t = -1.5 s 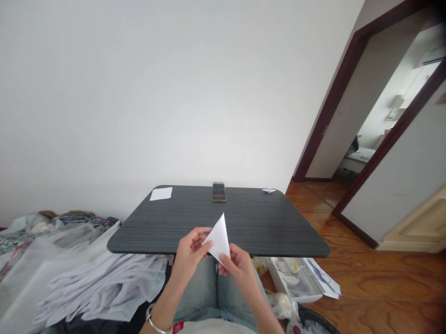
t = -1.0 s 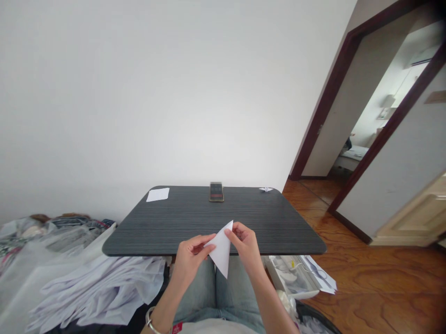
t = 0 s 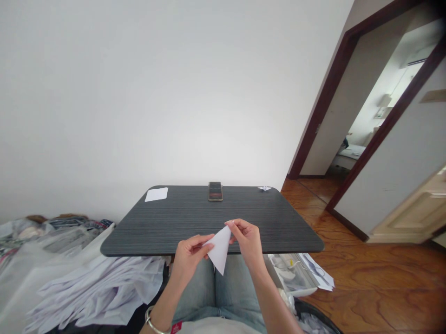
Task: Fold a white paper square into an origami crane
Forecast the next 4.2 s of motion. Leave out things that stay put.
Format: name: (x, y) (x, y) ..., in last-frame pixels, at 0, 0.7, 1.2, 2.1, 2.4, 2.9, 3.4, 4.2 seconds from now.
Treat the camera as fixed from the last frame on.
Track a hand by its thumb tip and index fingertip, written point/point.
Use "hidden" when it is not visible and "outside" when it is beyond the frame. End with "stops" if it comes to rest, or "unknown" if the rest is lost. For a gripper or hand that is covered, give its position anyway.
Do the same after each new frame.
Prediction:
white paper square: (220, 249) (219, 248) (217, 244) (212, 236) (214, 237) (217, 240) (218, 241) (221, 245)
left hand: (214, 245)/(215, 237) (213, 243)/(214, 236) (213, 242)/(212, 234) (206, 236)/(204, 227) (208, 237)/(205, 228) (210, 240)/(208, 232) (213, 241)/(211, 234) (215, 244)/(213, 237)
right hand: (228, 222)/(224, 226) (226, 224)/(221, 227) (219, 234)/(218, 234) (213, 253)/(215, 249) (214, 240)/(215, 241) (220, 228)/(219, 233) (224, 220)/(222, 226) (232, 212)/(228, 219)

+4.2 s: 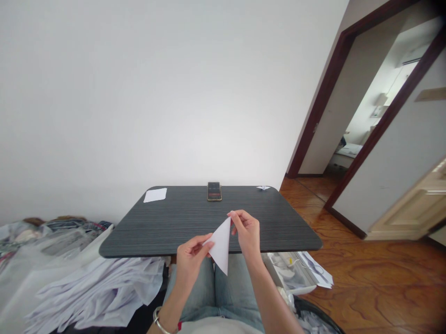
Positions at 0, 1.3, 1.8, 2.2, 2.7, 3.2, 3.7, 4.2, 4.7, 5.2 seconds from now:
white paper square: (220, 244) (219, 243) (220, 245) (220, 245) (220, 246) (218, 242) (218, 244) (219, 246) (215, 240) (211, 236)
left hand: (214, 243)/(213, 236) (212, 241)/(211, 235) (214, 243)/(213, 237) (213, 242)/(212, 235) (214, 242)/(213, 235) (210, 239)/(209, 232) (212, 240)/(211, 234) (213, 241)/(212, 235) (206, 237)/(205, 231) (203, 233)/(202, 227)
right hand: (231, 211)/(227, 218) (235, 212)/(228, 219) (231, 215)/(230, 221) (223, 223)/(224, 228) (226, 218)/(226, 226) (216, 232)/(216, 233) (222, 226)/(224, 231) (226, 219)/(227, 224) (218, 244)/(220, 249) (216, 250)/(220, 257)

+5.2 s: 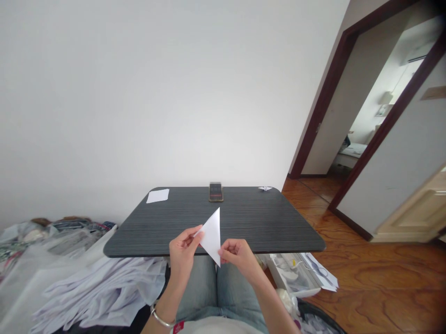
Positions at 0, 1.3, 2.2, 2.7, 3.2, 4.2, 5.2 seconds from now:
white paper square: (212, 237) (219, 244) (218, 249) (216, 249) (216, 236) (221, 234) (220, 235)
left hand: (204, 233)/(203, 227) (211, 238)/(210, 233) (210, 238)/(210, 234) (212, 235)/(210, 227) (214, 237)/(210, 223) (224, 259)/(226, 241) (210, 254)/(215, 241)
right hand: (217, 250)/(220, 257) (219, 237)/(218, 241) (224, 238)/(227, 248) (222, 237)/(223, 243) (233, 229)/(234, 238) (237, 236)/(235, 236) (233, 258)/(228, 242)

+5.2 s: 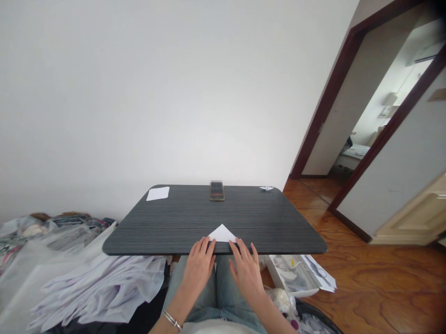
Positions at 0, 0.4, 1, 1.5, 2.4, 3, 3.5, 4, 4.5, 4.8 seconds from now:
right hand: (234, 258)/(230, 243) (225, 259)/(226, 240) (220, 257)/(221, 242) (238, 260)/(237, 243) (220, 253)/(217, 242) (224, 253)/(222, 241) (231, 252)/(231, 241) (233, 251)/(234, 240) (228, 255)/(229, 240) (222, 256)/(222, 241)

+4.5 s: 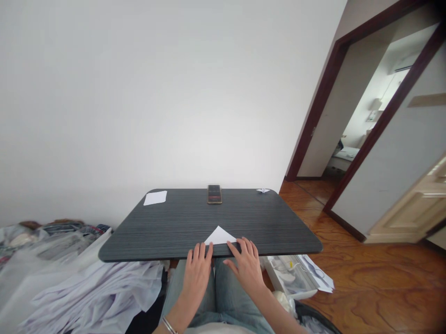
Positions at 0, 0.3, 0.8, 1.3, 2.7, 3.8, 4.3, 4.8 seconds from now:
left hand: (205, 259)/(212, 243) (214, 258)/(220, 244) (206, 260)/(213, 245) (200, 262)/(205, 248) (221, 258)/(225, 243) (206, 262)/(214, 245) (213, 258)/(222, 244) (209, 258)/(219, 245)
right hand: (227, 258)/(228, 242) (221, 258)/(221, 244) (225, 257)/(227, 243) (234, 254)/(236, 242) (236, 253)/(237, 242) (236, 255)/(238, 242) (224, 257)/(222, 244) (231, 253)/(230, 245)

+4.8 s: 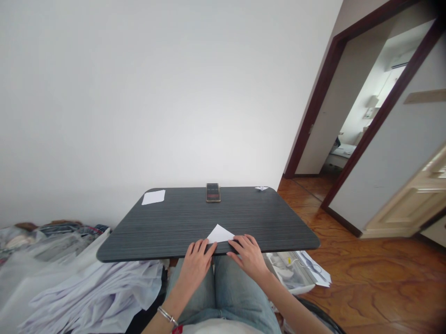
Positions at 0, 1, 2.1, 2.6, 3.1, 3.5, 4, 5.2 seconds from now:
white paper square: (218, 235) (218, 235) (218, 239) (220, 243) (220, 244) (222, 242) (217, 243) (221, 243)
left hand: (208, 256)/(217, 243) (197, 262)/(202, 247) (213, 249)/(217, 247) (216, 252)/(220, 252) (208, 251)/(213, 249) (196, 251)/(202, 250) (208, 241)/(215, 238) (211, 248)/(218, 239)
right hand: (230, 251)/(229, 243) (239, 251)/(237, 239) (234, 247)/(230, 243) (229, 250)/(225, 253) (240, 249)/(237, 254) (245, 244)/(243, 251) (244, 247)/(238, 250) (230, 251)/(224, 248)

